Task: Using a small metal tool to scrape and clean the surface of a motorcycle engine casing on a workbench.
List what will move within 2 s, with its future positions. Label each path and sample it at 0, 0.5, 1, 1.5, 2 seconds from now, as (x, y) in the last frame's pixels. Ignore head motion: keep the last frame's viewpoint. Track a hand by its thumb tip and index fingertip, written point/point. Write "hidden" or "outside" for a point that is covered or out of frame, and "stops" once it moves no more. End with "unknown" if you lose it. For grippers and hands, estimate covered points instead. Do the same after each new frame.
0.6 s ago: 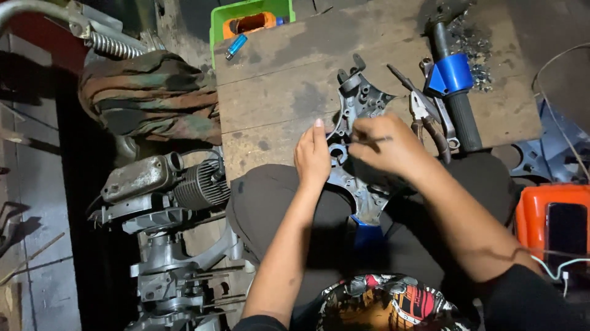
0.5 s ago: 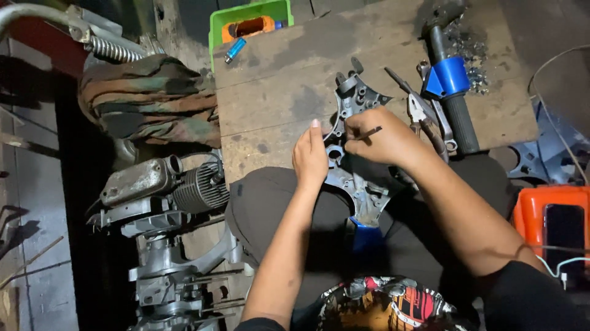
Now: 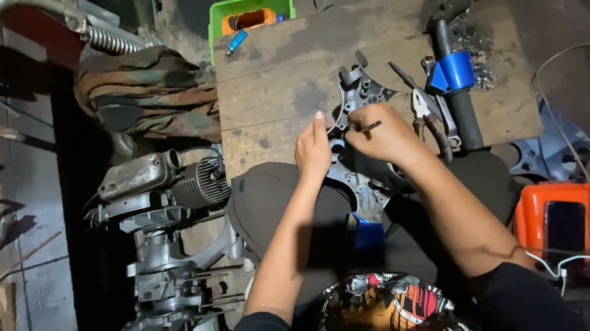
thin metal scraping tool: (366, 129) (379, 150) (381, 167) (383, 182) (367, 145)
grey metal casing with blue end: (358, 158) (360, 159) (360, 152) (359, 145) (358, 157)
left hand: (320, 112)/(330, 124) (322, 110)/(331, 121) (327, 119)/(330, 131) (326, 128)/(336, 137) (323, 113)/(331, 126)
right hand: (351, 131)/(360, 138) (357, 146)/(354, 142) (358, 156)/(357, 147) (362, 162)/(361, 166) (357, 141)/(359, 146)

